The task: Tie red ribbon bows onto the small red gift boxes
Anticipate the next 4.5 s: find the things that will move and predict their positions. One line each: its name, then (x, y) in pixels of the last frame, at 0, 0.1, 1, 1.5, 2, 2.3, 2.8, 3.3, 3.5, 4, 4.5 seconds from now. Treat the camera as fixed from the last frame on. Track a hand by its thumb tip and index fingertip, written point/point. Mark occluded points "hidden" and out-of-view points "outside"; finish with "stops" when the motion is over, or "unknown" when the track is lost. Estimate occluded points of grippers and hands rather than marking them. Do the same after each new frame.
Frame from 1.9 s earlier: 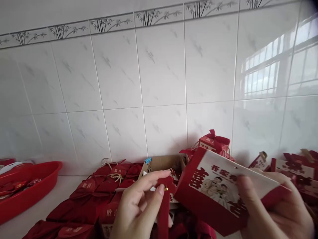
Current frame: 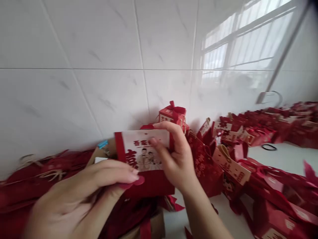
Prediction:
red gift box with white wedding-couple card: (144, 163) (136, 170) (107, 183) (102, 183) (147, 160) (144, 163) (145, 164) (143, 163) (141, 164) (141, 164) (132, 171)
red handle strap with flower-shaped end: hidden hidden (103, 214) (110, 192) (68, 174) (87, 176) (99, 179) (100, 177) (98, 179) (98, 178) (65, 190)
right hand: (148, 142)/(147, 129) (148, 144)/(137, 143) (126, 180)/(90, 201) (121, 174)/(98, 186) (159, 133)/(175, 111) (167, 129)/(178, 117) (168, 129)/(172, 128) (167, 131)/(171, 126) (165, 132)/(171, 124) (164, 133)/(173, 127) (156, 142)/(165, 133)

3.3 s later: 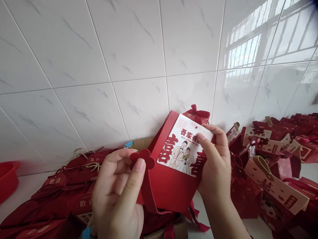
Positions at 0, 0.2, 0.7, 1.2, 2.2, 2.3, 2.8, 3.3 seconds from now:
red gift box with white wedding-couple card: (176, 164) (174, 164) (174, 164) (169, 170) (150, 180) (151, 179) (148, 180) (147, 198)
red handle strap with flower-shaped end: (145, 170) (144, 171) (144, 171) (130, 175) (150, 194) (150, 193) (147, 181) (153, 183)
left hand: (140, 158)/(135, 155) (141, 160)/(134, 156) (142, 160)/(135, 155) (131, 168)/(120, 163) (143, 192)/(153, 193) (140, 191)/(150, 191) (140, 180)/(146, 182) (146, 178)/(123, 160)
right hand: (201, 135)/(204, 130) (198, 136)/(204, 128) (198, 137)/(206, 131) (190, 145)/(200, 137) (167, 184)/(163, 181) (166, 183)/(161, 181) (164, 177)/(154, 171) (153, 198)/(163, 185)

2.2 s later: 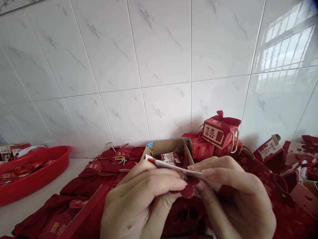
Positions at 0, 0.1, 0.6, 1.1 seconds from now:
red gift box with white wedding-couple card: (186, 176) (187, 175) (182, 176) (183, 192)
red handle strap with flower-shaped end: (188, 189) (188, 188) (181, 177) (187, 180)
left hand: (178, 186)/(194, 187) (176, 185)/(191, 185) (172, 175)/(181, 177) (178, 174)/(158, 154)
right hand: (200, 185)/(205, 178) (199, 184)/(203, 177) (194, 177)/(190, 169) (187, 194)/(201, 182)

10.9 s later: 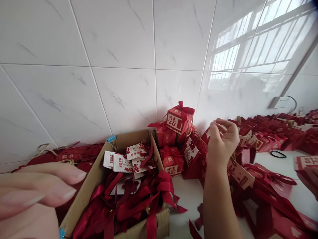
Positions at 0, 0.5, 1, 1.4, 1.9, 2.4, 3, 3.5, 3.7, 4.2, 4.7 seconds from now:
right hand: (213, 124)/(214, 123) outside outside outside outside outside outside outside outside outside outside

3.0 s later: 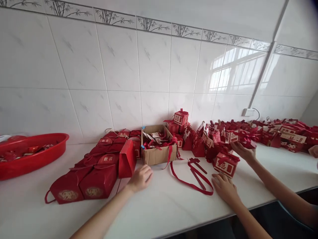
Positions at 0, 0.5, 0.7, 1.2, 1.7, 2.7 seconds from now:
left hand: (152, 174)/(154, 176) (151, 178)/(158, 170) (150, 179)/(157, 171) (144, 174)/(150, 166) (142, 172)/(146, 163) (153, 180)/(157, 174)
right hand: (214, 179)/(212, 176) (214, 180)/(212, 177) (214, 181)/(213, 177) (215, 181)/(213, 176) (215, 181)/(214, 176) (219, 185)/(217, 178)

